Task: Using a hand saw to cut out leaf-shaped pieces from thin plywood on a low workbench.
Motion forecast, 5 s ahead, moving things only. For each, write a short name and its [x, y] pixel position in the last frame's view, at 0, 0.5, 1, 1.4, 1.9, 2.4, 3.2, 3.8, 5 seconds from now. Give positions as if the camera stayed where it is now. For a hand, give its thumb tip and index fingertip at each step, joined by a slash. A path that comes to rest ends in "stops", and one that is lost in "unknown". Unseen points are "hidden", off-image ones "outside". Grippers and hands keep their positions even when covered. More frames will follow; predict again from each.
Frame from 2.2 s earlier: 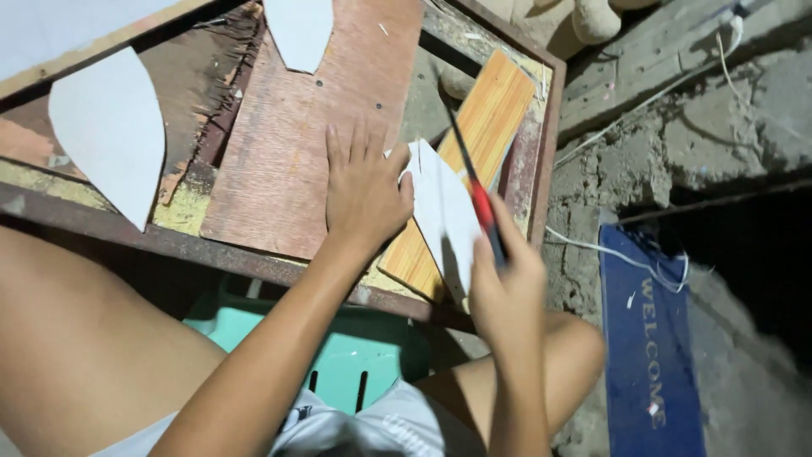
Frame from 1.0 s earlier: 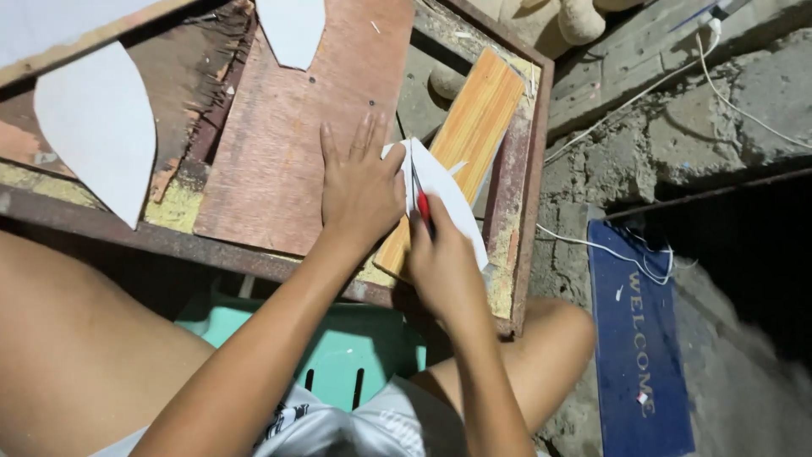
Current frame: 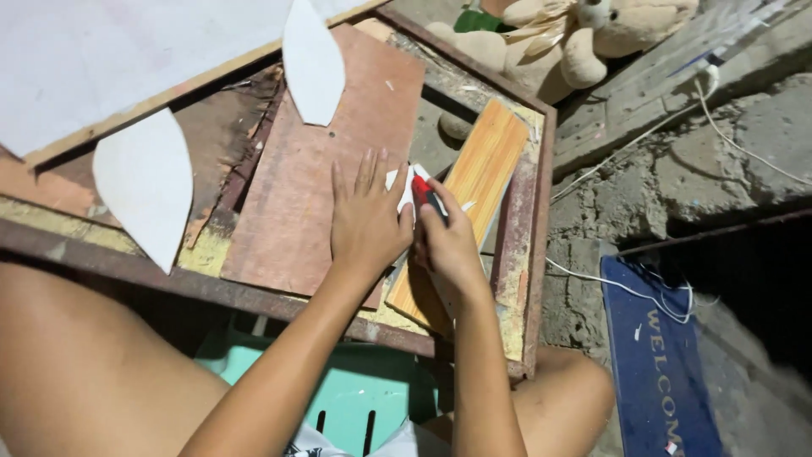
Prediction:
hand saw with red and black handle: [417, 180] [436, 209] [453, 277] [451, 236] [460, 247] [453, 239] [426, 256] [439, 234] [490, 212]
partly cut white plywood leaf piece: [430, 203] [433, 233] [443, 240] [441, 207] [442, 220] [439, 220] [444, 226] [445, 216] [444, 224]
right hand: [424, 207]/[428, 180] [451, 254]/[452, 222] [471, 342]/[478, 299] [464, 291]/[472, 254] [482, 299]/[482, 260] [475, 288]/[470, 246] [410, 312]/[427, 256] [435, 279]/[447, 241] [503, 265]/[507, 225]

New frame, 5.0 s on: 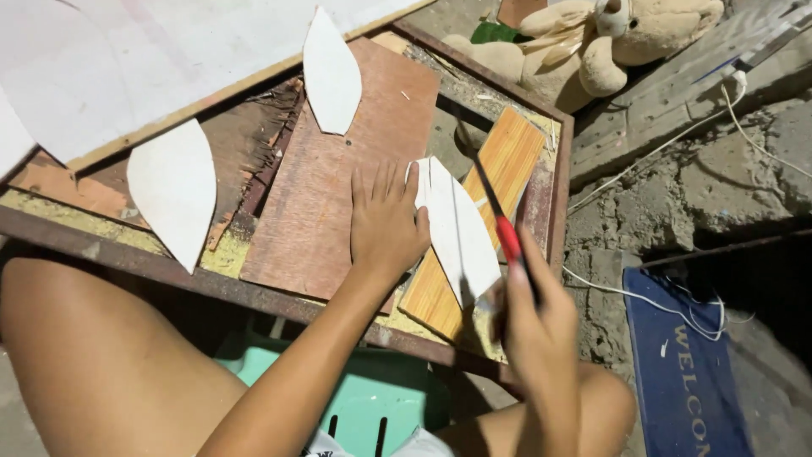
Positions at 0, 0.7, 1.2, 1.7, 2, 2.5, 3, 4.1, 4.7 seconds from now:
hand saw with red and black handle: [500, 216] [486, 317] [464, 305] [457, 297] [453, 262] [451, 260] [473, 259] [463, 260] [463, 214]
right hand: [512, 268]/[517, 229] [507, 385]/[511, 326] [472, 371]/[480, 316] [465, 356]/[470, 304] [461, 316]/[461, 270] [454, 326]/[467, 276] [490, 311]/[498, 273] [477, 321]/[481, 283] [486, 259]/[482, 232]

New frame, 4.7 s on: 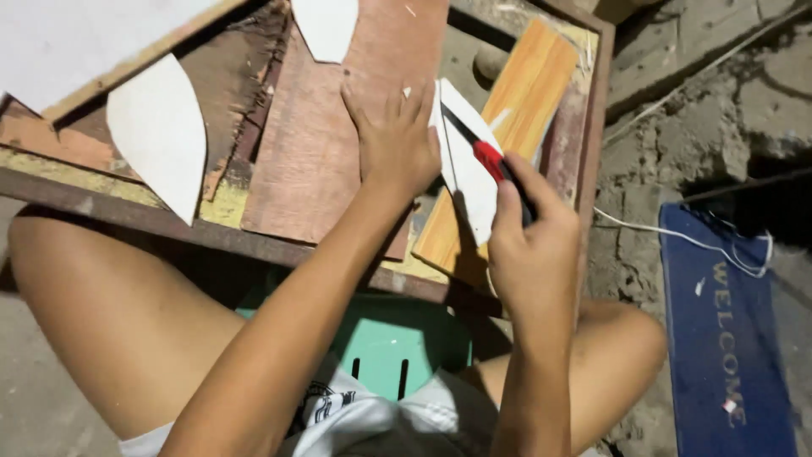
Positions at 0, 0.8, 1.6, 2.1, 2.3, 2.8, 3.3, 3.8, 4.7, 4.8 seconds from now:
hand saw with red and black handle: [480, 145] [456, 147] [454, 158] [454, 155] [462, 144] [469, 141] [482, 135] [554, 130] [591, 187] [566, 187]
partly cut white plywood leaf piece: [472, 163] [479, 164] [491, 166] [493, 158] [490, 159] [489, 156] [493, 149] [514, 133] [454, 153] [456, 152]
left hand: [435, 138]/[430, 90] [435, 138]/[437, 99] [446, 150]/[447, 107] [448, 147]/[433, 91] [453, 149]/[433, 90] [451, 151]/[432, 84] [455, 151]/[438, 88] [503, 192]/[494, 180] [461, 174]/[413, 192] [467, 177]/[410, 184]
right hand: [506, 195]/[502, 165] [447, 197]/[468, 170] [440, 224]/[432, 198] [452, 209]/[467, 171] [468, 188]/[476, 158] [473, 172]/[477, 167] [489, 173]/[482, 170] [565, 190]/[541, 212] [590, 247]/[583, 227] [562, 253]/[562, 229]

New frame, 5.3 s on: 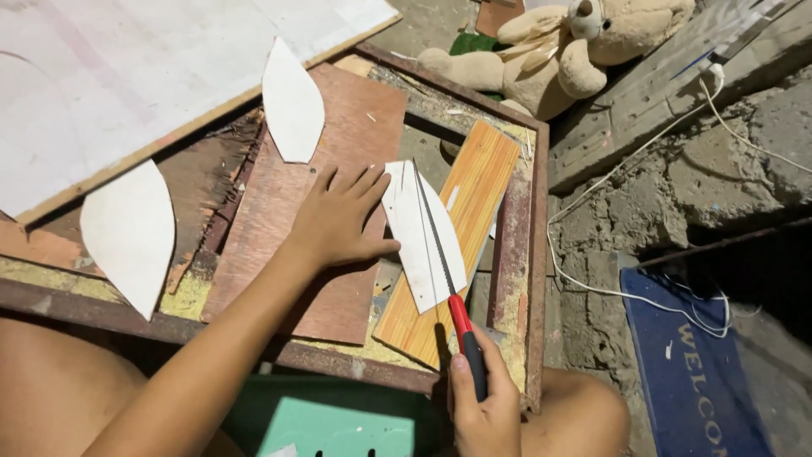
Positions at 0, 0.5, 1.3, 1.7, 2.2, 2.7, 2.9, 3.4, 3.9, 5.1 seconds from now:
hand saw with red and black handle: [454, 296] [443, 319] [443, 327] [445, 332] [434, 329] [422, 311] [414, 304] [413, 248] [433, 276] [431, 327]
left hand: [400, 246]/[387, 173] [393, 206]/[388, 163] [402, 231]/[400, 160] [405, 226]/[394, 169] [391, 205]/[390, 170] stops
right hand: [458, 356]/[468, 321] [450, 381]/[469, 333] [452, 388]/[464, 333] [453, 396]/[462, 339] [436, 391]/[449, 335] [421, 374]/[433, 321] [413, 359]/[427, 307] [412, 294]/[425, 261] [429, 343]/[450, 297] [431, 388]/[446, 337]

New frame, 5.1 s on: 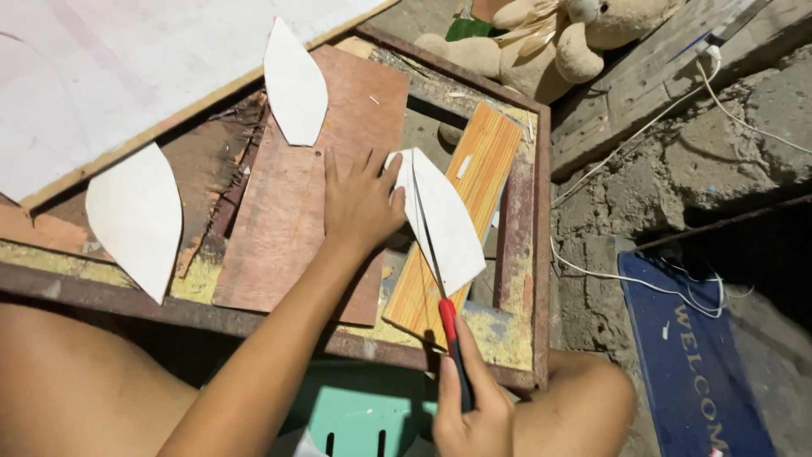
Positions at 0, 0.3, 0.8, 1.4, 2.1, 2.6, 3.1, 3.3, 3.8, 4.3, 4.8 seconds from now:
hand saw with red and black handle: [445, 300] [426, 240] [435, 229] [434, 232] [460, 302] [450, 303] [430, 259] [422, 203] [414, 170] [474, 237] [462, 307]
left hand: [400, 189]/[398, 153] [400, 189]/[397, 154] [402, 188]/[396, 151] [403, 187]/[400, 153] [406, 175]/[395, 150] [406, 174]/[373, 132] [402, 175]/[396, 150] [407, 170]/[390, 142] [410, 172]/[377, 135] [407, 175]/[362, 120] [408, 175]/[368, 124]
right hand: [447, 359]/[460, 309] [429, 290]/[437, 248] [431, 277]/[446, 244] [433, 284]/[446, 247] [469, 368]/[484, 320] [454, 366]/[467, 316] [428, 306]/[433, 266] [425, 238]/[432, 205] [410, 195]/[418, 169] [473, 293]/[485, 252] [470, 370]/[482, 321]

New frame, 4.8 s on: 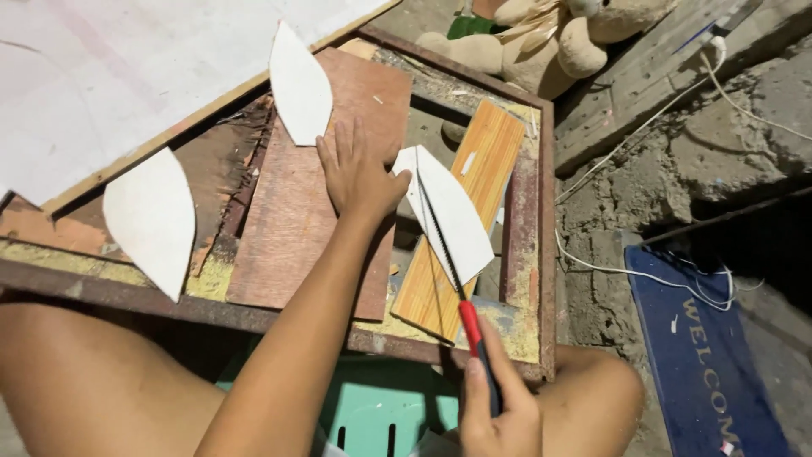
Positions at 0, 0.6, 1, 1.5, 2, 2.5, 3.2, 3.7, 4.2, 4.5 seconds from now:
hand saw with red and black handle: [464, 301] [459, 279] [436, 245] [428, 209] [433, 200] [412, 177] [481, 245] [480, 297] [487, 290] [478, 267]
left hand: [409, 173]/[369, 124] [411, 175]/[378, 130] [411, 172]/[377, 140] [406, 169]/[396, 144] [403, 176]/[380, 147] [402, 182]/[389, 157] [403, 182]/[396, 159] stops
right hand: [474, 363]/[484, 314] [474, 334]/[474, 288] [441, 288]/[451, 253] [430, 238]/[435, 208] [446, 225]/[441, 205] [407, 185]/[409, 171] [497, 296]/[500, 248] [501, 349]/[495, 299] [512, 332]/[498, 290] [500, 303]/[483, 262]

